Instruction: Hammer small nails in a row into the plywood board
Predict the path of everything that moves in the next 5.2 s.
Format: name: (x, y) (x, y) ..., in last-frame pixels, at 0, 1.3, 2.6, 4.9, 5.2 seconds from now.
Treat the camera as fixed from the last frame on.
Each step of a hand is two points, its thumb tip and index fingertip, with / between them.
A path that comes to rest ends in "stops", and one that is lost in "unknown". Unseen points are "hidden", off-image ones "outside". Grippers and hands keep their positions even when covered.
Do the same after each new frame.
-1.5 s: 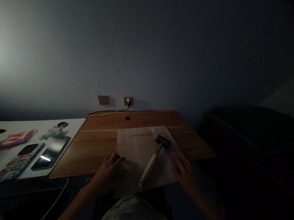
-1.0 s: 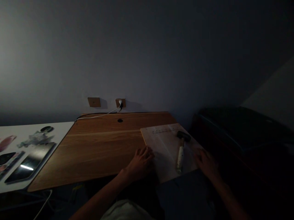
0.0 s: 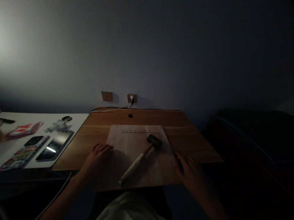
left hand: (110, 153)/(114, 151) (120, 126)/(121, 127) (123, 125)/(123, 128) unknown
right hand: (174, 163)/(174, 153) (147, 130)/(148, 127) (141, 125)/(142, 124) (130, 127)/(133, 131) (130, 131)/(129, 132)

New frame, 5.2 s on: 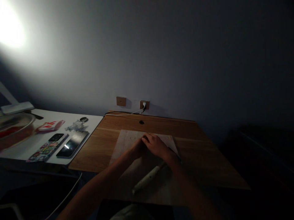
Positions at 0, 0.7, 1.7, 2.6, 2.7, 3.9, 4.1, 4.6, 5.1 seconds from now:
plywood board: (145, 163) (145, 163) (114, 154) (147, 168) stops
black-headed mallet: (158, 169) (158, 169) (158, 169) (158, 169) (158, 169) (181, 168) (183, 169) stops
left hand: (147, 139)/(152, 141) (147, 161)/(152, 153) (83, 157)/(83, 153) (115, 178)/(118, 168) (120, 172)/(122, 165) (158, 147)/(162, 146) (163, 143)/(166, 142) (164, 145)/(167, 143) (165, 144)/(168, 145)
right hand: (143, 138)/(142, 140) (182, 166)/(180, 160) (144, 168)/(144, 159) (185, 180)/(185, 173) (186, 181)/(186, 174) (176, 166)/(178, 158) (177, 166)/(179, 159) (179, 164)/(178, 163) (178, 164)/(178, 160)

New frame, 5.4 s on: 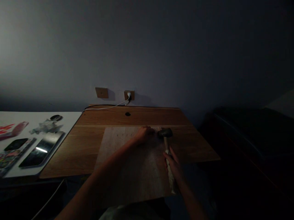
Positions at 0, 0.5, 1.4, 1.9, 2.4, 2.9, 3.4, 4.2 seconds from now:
left hand: (152, 135)/(155, 134) (151, 135)/(155, 130) (152, 134)/(156, 129) (153, 135)/(156, 129) (151, 135)/(154, 128) (139, 144)/(142, 145) (141, 142)/(144, 141) (145, 135)/(148, 134)
right hand: (163, 152)/(165, 146) (162, 152)/(166, 139) stops

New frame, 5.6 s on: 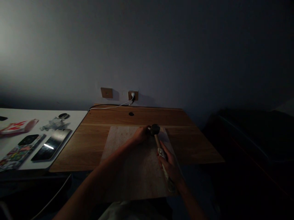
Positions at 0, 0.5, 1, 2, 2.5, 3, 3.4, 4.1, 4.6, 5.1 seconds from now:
black-headed mallet: (161, 153) (168, 161) (169, 161) (169, 161) (169, 161) (169, 161) (169, 161) (169, 162) (168, 161) (160, 152)
small nail: hidden hidden hidden (146, 134) (143, 120) (144, 120) (144, 119) (147, 133) stops
left hand: (148, 135)/(152, 128) (147, 145)/(149, 147) (145, 145)/(147, 147) (142, 136)/(146, 135) (141, 133)/(146, 132) (141, 119)/(143, 119) (142, 119)/(144, 121) (143, 135)/(147, 134) stops
right hand: (157, 154)/(159, 140) (165, 163)/(167, 149) stops

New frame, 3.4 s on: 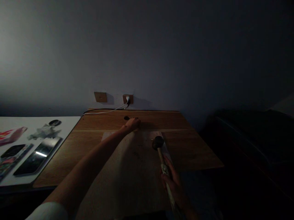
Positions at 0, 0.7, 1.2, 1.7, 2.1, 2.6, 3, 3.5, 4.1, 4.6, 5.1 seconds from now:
black-headed mallet: (164, 169) (164, 170) (164, 169) (154, 160) (151, 161) (157, 166) (158, 169) (159, 168) (146, 159) (144, 160) (156, 169)
small nail: (139, 124) (142, 138) (142, 138) (142, 138) (141, 138) (142, 140) stops
left hand: (137, 124)/(140, 125) (138, 140)/(142, 139) (139, 140)/(142, 139) (139, 141)/(141, 139) (140, 141)/(142, 134) (138, 143)/(141, 138) (137, 145)/(141, 145) (133, 140)/(136, 139) (133, 140)/(136, 136) (133, 140)/(136, 134) (134, 153)/(138, 151)
right hand: (162, 171)/(163, 155) (161, 174)/(162, 157) (161, 171)/(162, 157) (150, 162)/(152, 148) (146, 162)/(149, 149) (152, 167)/(155, 153) (154, 170)/(157, 156) (154, 170)/(157, 156) (142, 161)/(143, 148) (139, 162)/(142, 148) (150, 171)/(154, 157)

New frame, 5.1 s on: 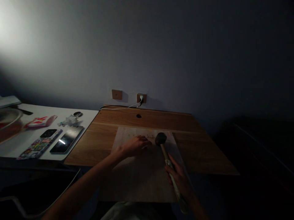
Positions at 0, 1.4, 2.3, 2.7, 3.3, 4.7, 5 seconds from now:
black-headed mallet: (169, 164) (168, 164) (151, 152) (157, 156) (165, 162) (149, 153) (148, 153)
left hand: (147, 147)/(151, 146) (139, 136)/(143, 135) (140, 136)/(142, 132) (140, 136)/(142, 130) (148, 151)/(151, 151) (135, 136)/(138, 133) (135, 136)/(138, 131)
right hand: (164, 164)/(166, 154) (165, 166)/(166, 155) (148, 153)/(149, 142) (153, 157)/(154, 146) (161, 164)/(162, 152) (145, 154)/(146, 142) (144, 154)/(146, 142)

